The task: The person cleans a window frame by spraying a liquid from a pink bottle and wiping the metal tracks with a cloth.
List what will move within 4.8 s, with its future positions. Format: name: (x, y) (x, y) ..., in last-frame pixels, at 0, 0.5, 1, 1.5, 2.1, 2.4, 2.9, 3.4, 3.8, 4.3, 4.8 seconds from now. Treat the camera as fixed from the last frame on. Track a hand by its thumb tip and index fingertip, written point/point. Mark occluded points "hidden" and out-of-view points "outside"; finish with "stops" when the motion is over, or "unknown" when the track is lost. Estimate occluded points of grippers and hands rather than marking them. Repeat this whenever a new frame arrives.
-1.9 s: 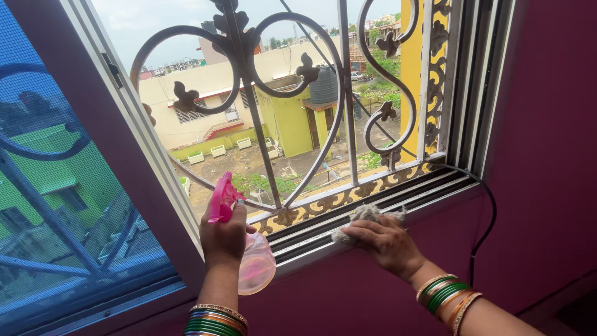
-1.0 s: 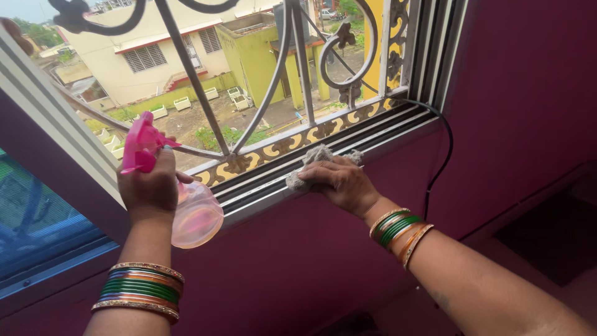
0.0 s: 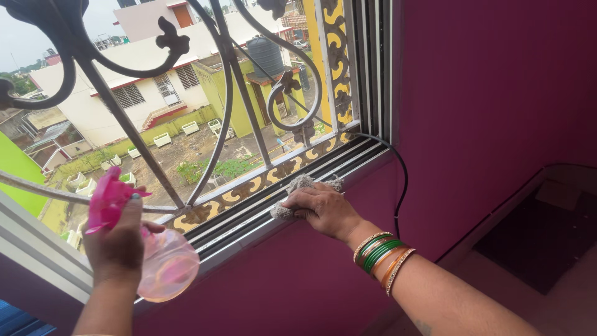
pink spray bottle: (149, 243) (243, 201) (243, 200) (243, 195) (240, 197) (240, 196) (242, 191) (242, 192) (242, 191) (237, 193) (232, 195)
grey cleaning cloth: (303, 193) (318, 192) (338, 182) (374, 152) (368, 154) (369, 157) (371, 165) (381, 163) (376, 169) (370, 168) (336, 177)
left hand: (135, 198)/(117, 170) (236, 162)/(230, 145) (235, 162)/(223, 134) (235, 158)/(222, 130) (231, 160)/(223, 144) (231, 160)/(227, 142) (234, 155)/(233, 144) (232, 156)/(231, 144) (231, 155)/(222, 130) unknown
right hand: (295, 213)/(284, 203) (311, 217)/(303, 207) (318, 204)/(315, 195) (379, 169)/(366, 158) (379, 169)/(364, 159) (368, 175)/(360, 159) (360, 176)/(368, 156) (377, 175)/(379, 168) (370, 178)/(374, 170) (370, 178)/(373, 162) (336, 196)/(323, 182)

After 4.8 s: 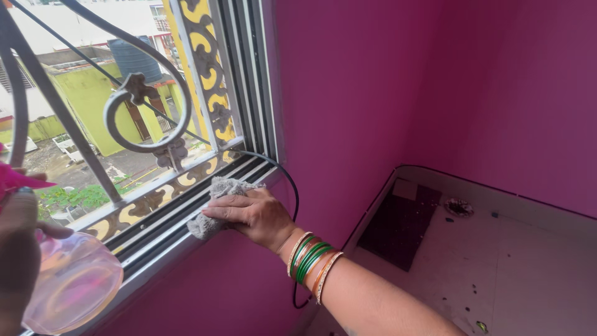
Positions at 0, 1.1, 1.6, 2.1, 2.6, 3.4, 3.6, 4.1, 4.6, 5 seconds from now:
pink spray bottle: (51, 257) outside outside outside outside outside outside outside outside outside
grey cleaning cloth: (222, 203) (90, 299) (96, 302) outside outside (52, 333) outside (58, 333) stops
left hand: (21, 186)/outside outside outside outside outside outside outside outside unknown
right hand: (225, 225)/(206, 211) outside/(40, 324) outside/(62, 330) outside outside outside outside outside stops

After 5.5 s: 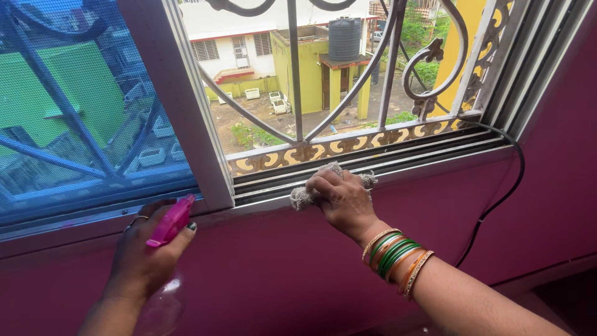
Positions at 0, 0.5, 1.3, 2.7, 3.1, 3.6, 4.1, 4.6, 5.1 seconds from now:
pink spray bottle: (164, 275) (158, 278) (149, 255) (159, 255) (161, 258) (161, 258) (159, 259) (158, 259) (162, 256)
grey cleaning cloth: (325, 184) (253, 198) (249, 194) (263, 192) (287, 194) (285, 180) (264, 197) (263, 196) (283, 191)
left hand: (191, 227)/(178, 201) (189, 231)/(176, 208) (195, 222)/(189, 208) (201, 230)/(199, 220) (202, 231)/(201, 219) stops
right hand: (314, 199)/(309, 188) (230, 221)/(230, 206) (233, 216)/(232, 207) (251, 222)/(244, 194) (304, 199)/(287, 175) (269, 193)/(264, 185) (242, 219)/(242, 199) (252, 219)/(248, 196) (284, 227)/(274, 186)

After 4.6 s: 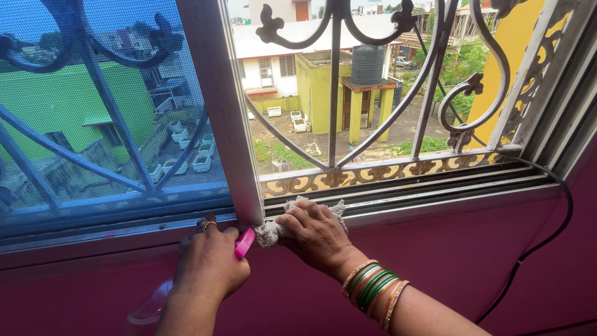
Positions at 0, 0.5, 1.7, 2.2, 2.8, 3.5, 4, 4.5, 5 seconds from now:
pink spray bottle: (191, 277) (195, 275) (203, 272) (201, 274) (201, 273) (201, 274) (199, 273) (196, 277) (198, 271)
grey cleaning cloth: (294, 220) (314, 216) (356, 199) (343, 198) (325, 206) (329, 211) (301, 209) (298, 210) (316, 208)
right hand: (282, 243)/(280, 220) (313, 253)/(306, 211) (380, 187)/(368, 168) (358, 225)/(334, 188) (312, 233)/(309, 203) (338, 242)/(302, 206) (285, 233)/(276, 213) (281, 237)/(271, 211) (302, 234)/(291, 214)

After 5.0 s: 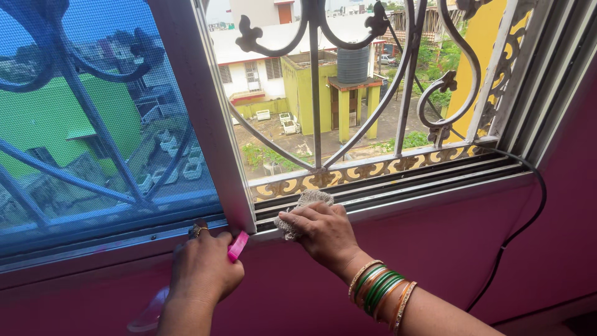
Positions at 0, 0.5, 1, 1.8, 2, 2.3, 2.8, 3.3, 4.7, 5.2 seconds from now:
pink spray bottle: (189, 280) (199, 276) (233, 256) (234, 258) (239, 258) (296, 268) (298, 258) (296, 254) (353, 247) (344, 237)
grey cleaning cloth: (304, 211) (294, 217) (279, 219) (285, 219) (320, 211) (330, 207) (385, 197) (353, 207) (402, 185) (401, 181)
left hand: (229, 260)/(227, 245) (230, 262)/(228, 246) (230, 267)/(226, 244) (231, 268)/(230, 245) (240, 271)/(237, 244) (290, 279)/(293, 253) (298, 270)/(301, 246) (297, 267)/(297, 244) (373, 225)/(362, 197) (367, 222)/(357, 192)
right hand: (292, 237)/(280, 217) (288, 243)/(274, 223) (269, 247)/(258, 224) (275, 247)/(262, 224) (312, 240)/(300, 217) (317, 237)/(307, 214) (374, 223)/(367, 201) (341, 234)/(333, 215) (382, 214)/(381, 195) (381, 216)/(379, 190)

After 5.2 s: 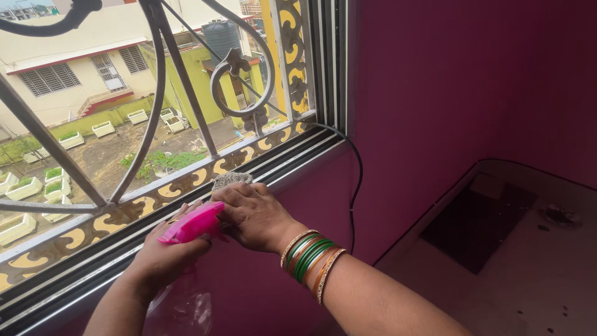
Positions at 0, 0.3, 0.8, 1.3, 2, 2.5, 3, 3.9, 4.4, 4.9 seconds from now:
pink spray bottle: (187, 271) (198, 273) (206, 247) (206, 245) (204, 244) (205, 241) (205, 243) (197, 279) (194, 277) (198, 274)
grey cleaning cloth: (231, 187) (255, 188) (255, 186) (280, 167) (315, 155) (331, 146) (327, 147) (270, 166) (304, 149) (291, 132)
left hand: (207, 244)/(197, 209) (218, 258)/(218, 219) (217, 261)/(228, 233) (218, 258)/(227, 234) (220, 253)/(218, 213) (219, 253)/(227, 230) (216, 255)/(223, 227) (218, 256)/(220, 225) (216, 253)/(221, 230) (215, 256)/(225, 233)
right hand: (219, 233)/(207, 206) (260, 214)/(237, 196) (243, 217)/(233, 196) (260, 190)/(260, 175) (297, 179)/(297, 162) (318, 171)/(312, 153) (309, 162)/(308, 149) (247, 180)/(251, 166) (299, 150)/(302, 137) (286, 140)/(291, 129)

